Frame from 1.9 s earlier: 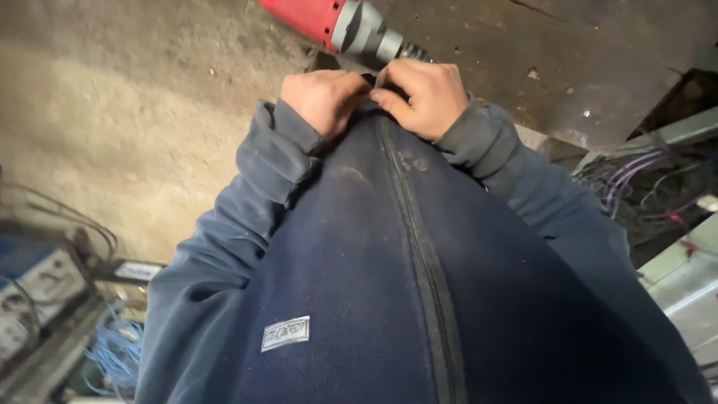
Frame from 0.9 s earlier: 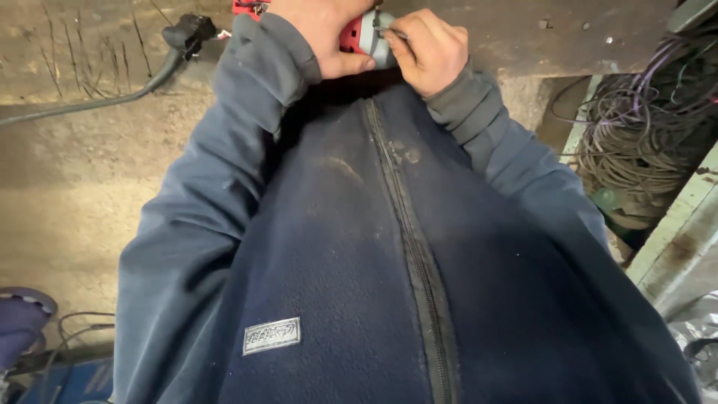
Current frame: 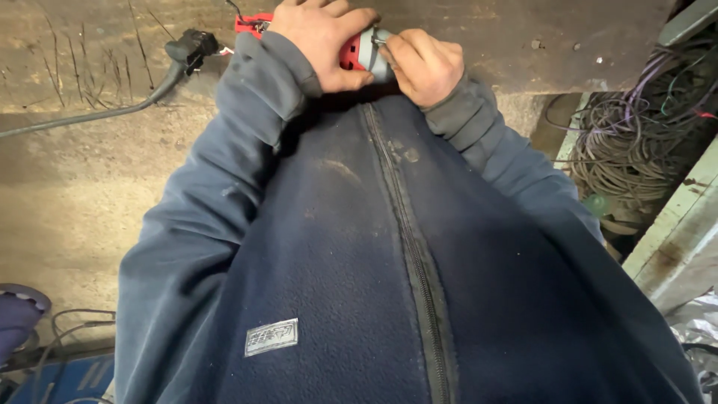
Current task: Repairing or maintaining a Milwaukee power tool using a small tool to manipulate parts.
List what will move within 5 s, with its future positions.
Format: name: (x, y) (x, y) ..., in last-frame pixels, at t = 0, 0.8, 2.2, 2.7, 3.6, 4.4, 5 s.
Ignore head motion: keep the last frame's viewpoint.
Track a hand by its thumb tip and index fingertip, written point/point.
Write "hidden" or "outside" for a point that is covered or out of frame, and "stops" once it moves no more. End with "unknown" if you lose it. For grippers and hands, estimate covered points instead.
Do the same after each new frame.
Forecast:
red and grey Milwaukee drill: (350, 52) (352, 57) (358, 51) (340, 48) (345, 62) (343, 104) (347, 104)
small metal hex key: (380, 40) (379, 45) hidden (402, 87) (394, 98) (349, 126) (346, 128)
left hand: (368, 78)/(369, 16) (368, 85)/(370, 16) (391, 61)/(401, 9) (401, 36)/(408, 69) (331, 105)/(339, 23) (324, 127)/(359, 68) (336, 127)/(359, 68)
right hand: (384, 52)/(391, 41) (383, 58)/(390, 46) (379, 73)/(394, 68) (414, 88)/(408, 87) (403, 110)/(399, 93) (352, 128)/(355, 123) (345, 132)/(351, 126)

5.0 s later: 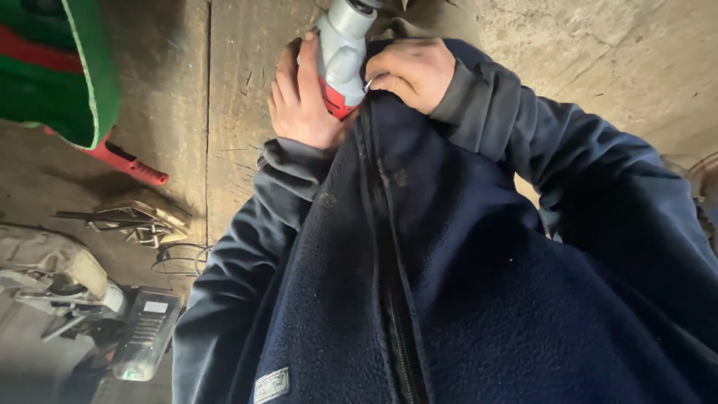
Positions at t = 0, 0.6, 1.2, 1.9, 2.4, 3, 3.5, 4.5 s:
small metal hex key: (369, 84) (367, 89) (365, 97) (380, 99) (368, 91) stops
left hand: (364, 91)/(306, 39) (361, 95)/(304, 39) (354, 90)/(307, 41) (354, 98)/(308, 40) (357, 90)/(302, 36) (362, 87)/(303, 35) (326, 75)/(313, 36) (356, 103)/(308, 41)
right hand: (371, 89)/(372, 74) (368, 92)/(369, 78) (368, 104)/(367, 86) (381, 100)/(376, 93) (372, 97)/(372, 85) (372, 97)/(376, 86) (383, 93)/(394, 95) (375, 99)/(373, 90)

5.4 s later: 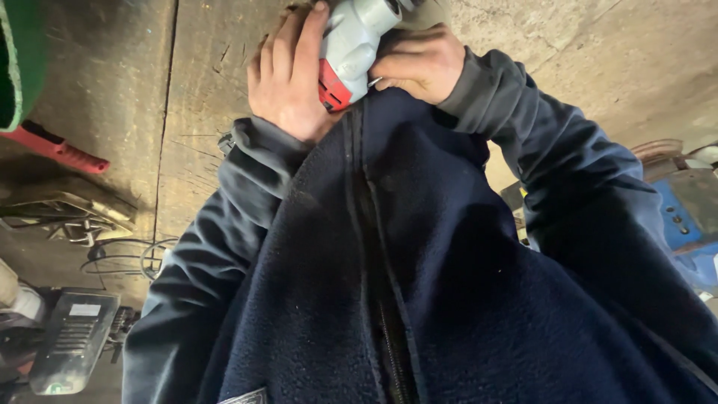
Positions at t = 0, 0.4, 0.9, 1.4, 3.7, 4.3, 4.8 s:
red and grey Milwaukee drill: (343, 65) (344, 64) (353, 63) (348, 74) (270, 72) (293, 76) (299, 75)
small metal hex key: (375, 82) (375, 83) hidden hidden outside (398, 53) (356, 98)
left hand: (357, 89)/(314, 13) (357, 87)/(317, 13) (371, 87)/(325, 9) (360, 92)/(313, 22) (315, 97)/(214, 58) (322, 102)/(235, 44) (326, 102)/(254, 41)
right hand: (377, 91)/(377, 74) (376, 90)/(378, 76) (383, 85)/(388, 81) (390, 80)/(397, 98) outside (399, 60)/(394, 49) (362, 107)/(365, 92)

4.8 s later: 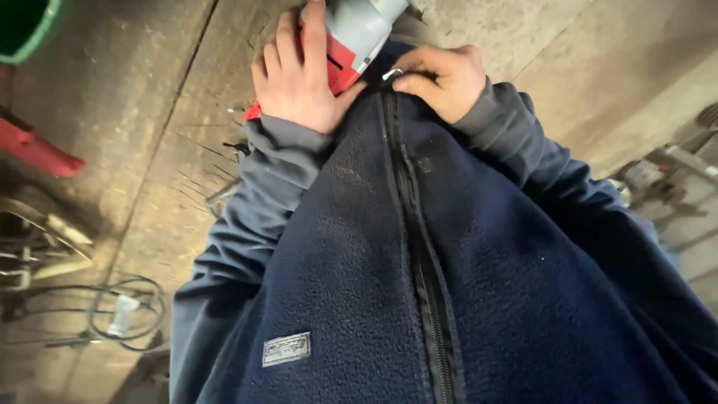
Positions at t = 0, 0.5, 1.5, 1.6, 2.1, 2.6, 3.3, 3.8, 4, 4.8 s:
small metal hex key: (392, 74) (375, 53) (374, 53) (374, 52) (375, 50) (376, 54) (383, 58) (386, 62) (387, 64) (393, 62)
left hand: (357, 84)/(314, 1) (356, 84)/outside (351, 79)/outside (352, 80)/outside (352, 80)/outside (351, 83)/outside (348, 80)/(314, 1) (333, 55)/(325, 1) (334, 56)/(322, 1) (345, 88)/outside
right hand: (398, 82)/(400, 68) (385, 58)/(388, 45) (377, 56)/(387, 49) (375, 57)/(386, 50) (375, 60)/(393, 56) (376, 61)/(393, 55) (391, 54)/(383, 71) (397, 64)/(419, 83) (391, 57)/(408, 84) (400, 70)/(401, 62)

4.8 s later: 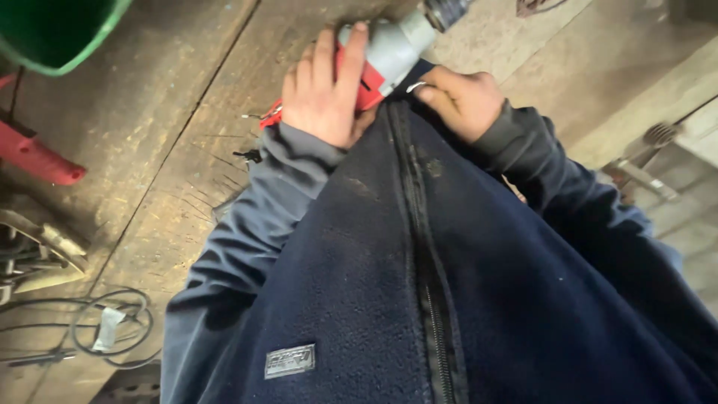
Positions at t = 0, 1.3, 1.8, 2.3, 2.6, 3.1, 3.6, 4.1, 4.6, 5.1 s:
red and grey Milwaukee drill: (370, 70) (368, 71) (368, 68) (370, 69) (371, 67) (372, 67) (371, 64) (369, 64) (370, 63) (359, 45)
small metal hex key: (415, 86) (395, 81) (396, 79) (393, 84) (392, 86) (402, 77) (393, 77) (395, 77) (392, 78) (422, 84)
left hand: (369, 108)/(359, 26) (371, 100)/(354, 25) (372, 102)/(356, 23) (368, 92)/(354, 27) (367, 98)/(354, 28) (371, 104)/(357, 22) (372, 94)/(350, 24) (374, 95)/(353, 22) (368, 93)/(354, 18) (363, 87)/outside
right hand: (423, 94)/(422, 86) (401, 85)/(412, 85) (399, 85)/(420, 88) (399, 80)/(421, 88) (399, 83)/(420, 103) (403, 86)/(405, 82) (399, 83)/(404, 79) (398, 81)/(421, 85) (398, 77)/(412, 87) (426, 91)/(435, 95)

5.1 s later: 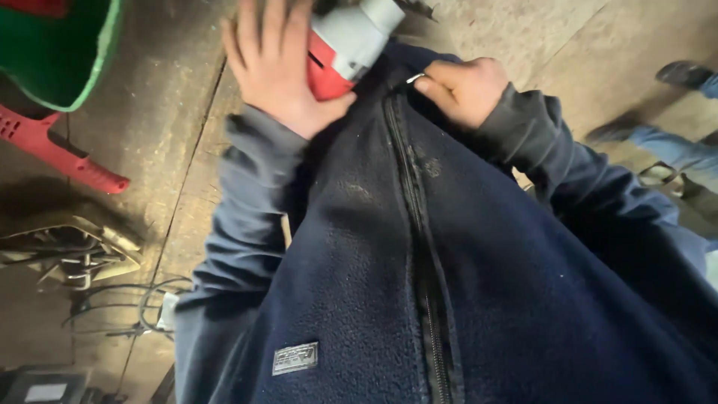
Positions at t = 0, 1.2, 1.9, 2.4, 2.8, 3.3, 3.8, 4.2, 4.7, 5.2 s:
red and grey Milwaukee drill: (337, 50) (315, 28) (320, 32) (326, 34) (313, 29) (309, 28) (310, 35) (316, 37) (320, 33) (320, 56)
small metal hex key: (415, 79) (349, 25) (350, 32) (356, 37) (344, 32) (343, 25) (343, 32) (346, 32) (351, 31) hidden
left hand: (349, 90)/outside (319, 61)/outside (321, 65)/outside (330, 65)/outside (316, 63)/outside (313, 62)/outside (313, 66)/(283, 5) (315, 61)/(287, 22) (322, 62)/(294, 9) (321, 93)/(281, 5)
right hand: (419, 85)/(431, 87) (355, 37)/(351, 23) (347, 43)/(360, 39) (359, 42)/(371, 65) (349, 35)/(357, 40) (345, 36)/(357, 32) (351, 44)/(363, 32) (355, 46)/(367, 35) (353, 42)/(377, 47) unknown

